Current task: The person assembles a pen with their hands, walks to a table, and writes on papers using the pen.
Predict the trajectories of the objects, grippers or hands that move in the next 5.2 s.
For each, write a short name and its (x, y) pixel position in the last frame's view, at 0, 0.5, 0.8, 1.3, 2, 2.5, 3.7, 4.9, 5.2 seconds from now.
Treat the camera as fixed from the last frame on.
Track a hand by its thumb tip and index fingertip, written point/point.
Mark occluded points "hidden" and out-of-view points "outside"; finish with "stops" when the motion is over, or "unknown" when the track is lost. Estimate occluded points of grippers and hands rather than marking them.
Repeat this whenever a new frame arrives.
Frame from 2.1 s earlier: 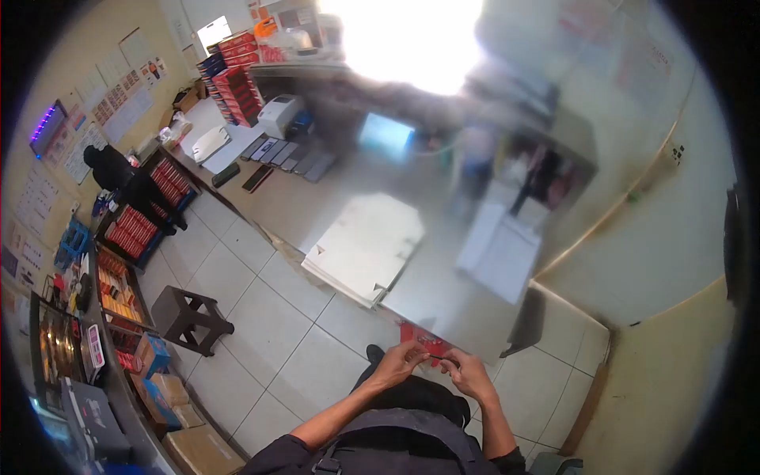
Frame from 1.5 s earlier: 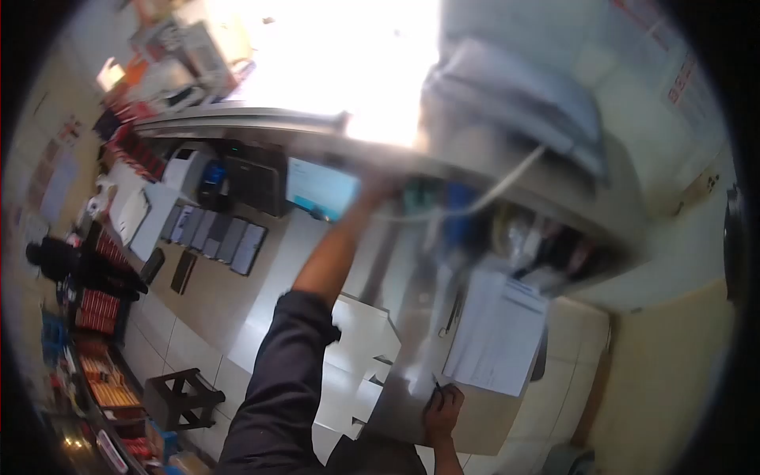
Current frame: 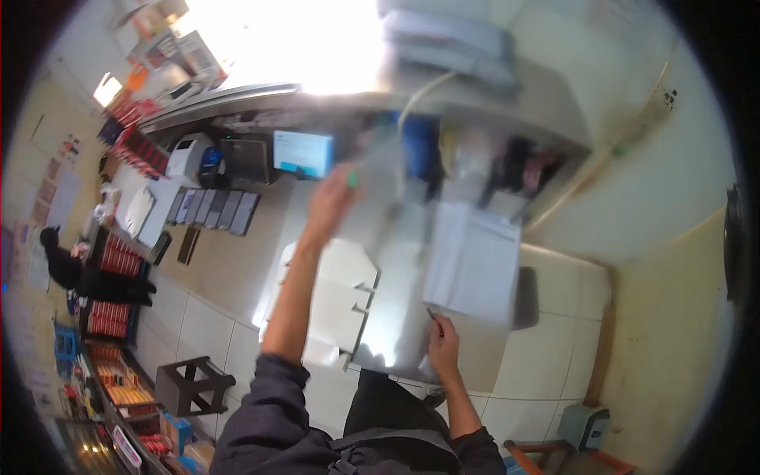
dark pencil: (433, 318) (514, 443) (533, 456) (556, 464) outside outside outside outside outside
small green pencil sharpener: (353, 180) (488, 430) (514, 444) (531, 459) (533, 473) outside outside outside outside
left hand: (340, 172)/(353, 166) (473, 436)/(479, 417) (501, 447)/(505, 435) (529, 465)/(541, 436) outside/(541, 470) outside outside outside outside
right hand: (431, 324)/(432, 320) (511, 449)/(516, 442) (531, 461)/(537, 456) (560, 462)/(567, 463) outside/(550, 474) outside outside outside outside

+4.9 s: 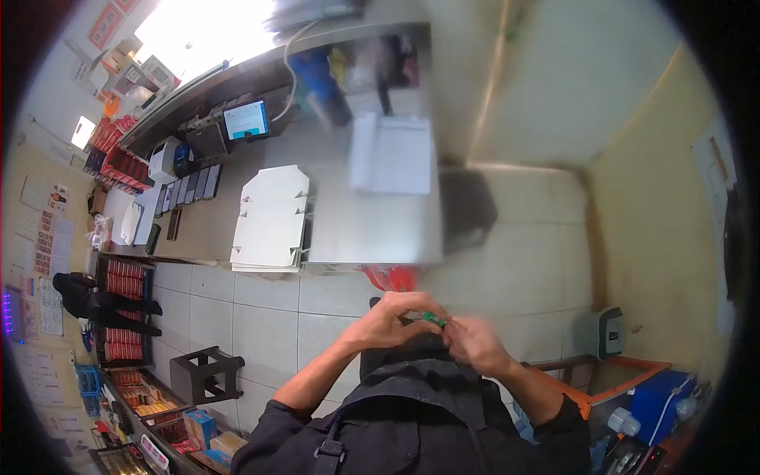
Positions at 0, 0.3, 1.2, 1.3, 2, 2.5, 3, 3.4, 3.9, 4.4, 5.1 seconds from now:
dark pencil: (448, 324) (454, 315) (458, 332) (457, 336) (442, 369) (446, 380) (530, 371) (615, 384) (648, 376) (641, 357) hidden
small green pencil sharpener: (432, 318) (435, 308) (447, 321) (449, 325) (425, 344) (420, 377) (495, 358) (607, 373) (646, 361) (650, 326) hidden
left hand: (435, 321)/(440, 307) (443, 325)/(448, 312) (447, 335)/(460, 324) (446, 337)/(461, 327) (419, 346)/(431, 344) (416, 388)/(448, 355) (493, 368)/(502, 349) (602, 382)/(612, 378) (644, 364)/(648, 361) (649, 332)/(651, 329) (617, 331)/(617, 328)
right hand: (447, 326)/(444, 343) (452, 316)/(455, 321) (464, 320)/(464, 342) (465, 324)/(467, 346) (448, 361)/(457, 384) (459, 370)/(443, 393) (525, 368)/(517, 371) (610, 380)/(613, 383) (650, 366)/(650, 371) (644, 349)/(641, 350) (622, 341)/(620, 344)

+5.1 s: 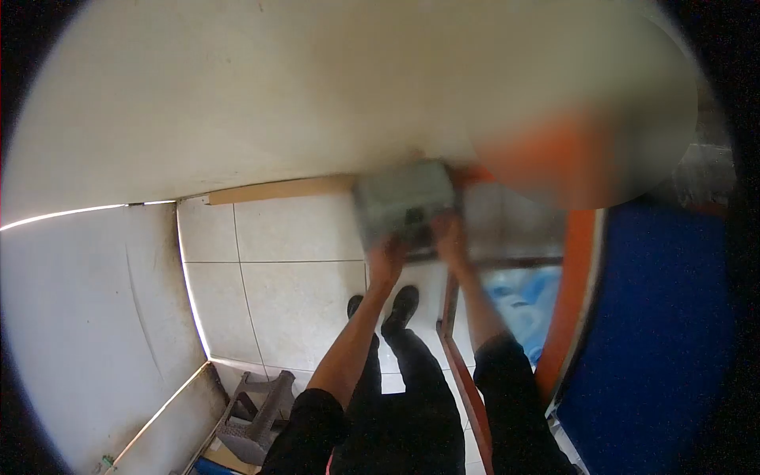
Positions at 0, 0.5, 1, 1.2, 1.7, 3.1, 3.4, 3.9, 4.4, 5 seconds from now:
left hand: (406, 245)/(397, 237) (384, 311)/(385, 297) outside unknown
right hand: (433, 218)/(440, 218) (436, 280)/(445, 280) outside unknown

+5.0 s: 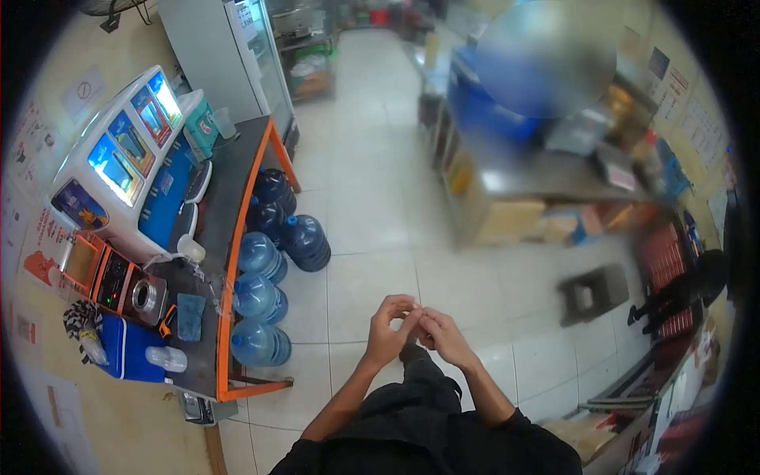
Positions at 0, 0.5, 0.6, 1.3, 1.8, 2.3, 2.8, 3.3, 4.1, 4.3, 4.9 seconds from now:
dark pencil: (519, 289) (424, 157) (411, 135) (374, 47) (370, 24) (370, 15) (385, 9) (396, 6) (429, 12) (436, 14) (452, 12)
left hand: (418, 312)/(412, 298) (400, 161)/(396, 156) (386, 147)/(387, 146) (372, 53)/(382, 54) (367, 38)/(372, 38) (372, 29)/(376, 30) (387, 11)/(392, 12) (394, 13)/(397, 14) (433, 11)/(435, 11) (437, 14)/(440, 14) (453, 12)/(452, 14)
right hand: (420, 315)/(414, 323) (402, 151)/(406, 155) (391, 130)/(393, 134) (377, 45)/(374, 45) (362, 20)/(361, 23) (365, 13)/(366, 13) (388, 3)/(385, 4) (394, 3)/(393, 5) (433, 16)/(431, 16) (435, 13)/(432, 13) (448, 11)/(446, 12)

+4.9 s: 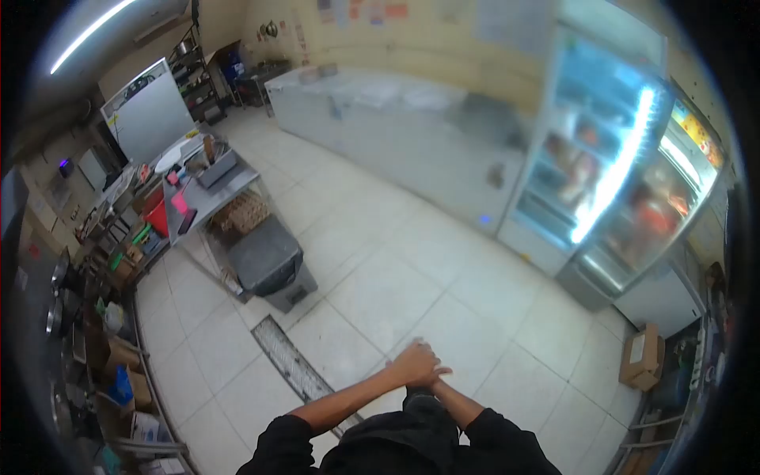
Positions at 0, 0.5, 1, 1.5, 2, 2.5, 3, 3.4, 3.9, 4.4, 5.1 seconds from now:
dark pencil: (408, 325) (389, 188) (385, 125) (386, 102) (386, 88) (386, 78) stops
left hand: (447, 371)/(430, 368) (423, 192)/(422, 177) (391, 127)/(398, 122) (348, 108)/(349, 106) (363, 79)/(364, 78) (378, 82)/(379, 79) stops
right hand: (388, 347)/(383, 356) (382, 185)/(382, 198) (388, 121)/(383, 123) (405, 98)/(399, 100) (381, 78)/(381, 79) (384, 78)/(385, 78) (379, 82)/(380, 81) stops

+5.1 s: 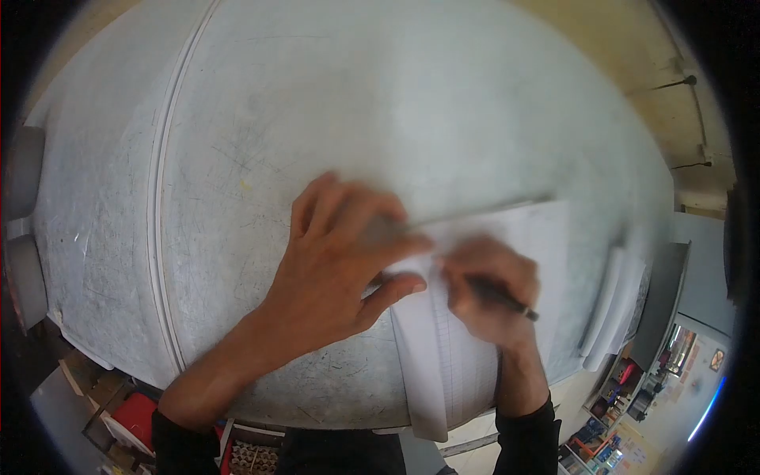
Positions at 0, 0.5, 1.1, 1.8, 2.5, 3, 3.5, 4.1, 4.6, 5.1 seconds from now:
dark pencil: (499, 296) (498, 296) (500, 295) (506, 295) (506, 296) (557, 270) (534, 300) (518, 313) (538, 296) hidden
stapled white paper forms: (480, 316) (479, 316) (479, 314) (479, 313) (479, 314) (475, 310) (486, 302) (485, 298) (479, 292) (477, 289)
left hand: (420, 290)/(417, 252) (418, 287)/(419, 257) (419, 286)/(420, 257) (418, 285)/(420, 253) (418, 285)/(420, 253) (415, 284)/(420, 257) (419, 340)/(427, 282) (413, 344)/(436, 282) (405, 337)/(426, 272) (402, 307)/(420, 266)
right hand: (447, 274)/(453, 265) (446, 271)/(450, 261) (447, 273)/(453, 261) (451, 273)/(457, 263) (452, 272)/(458, 263) (520, 249)/(520, 241) (475, 292)/(478, 283) (467, 302)/(472, 297) (510, 267)/(502, 258) (602, 326)/(624, 319)

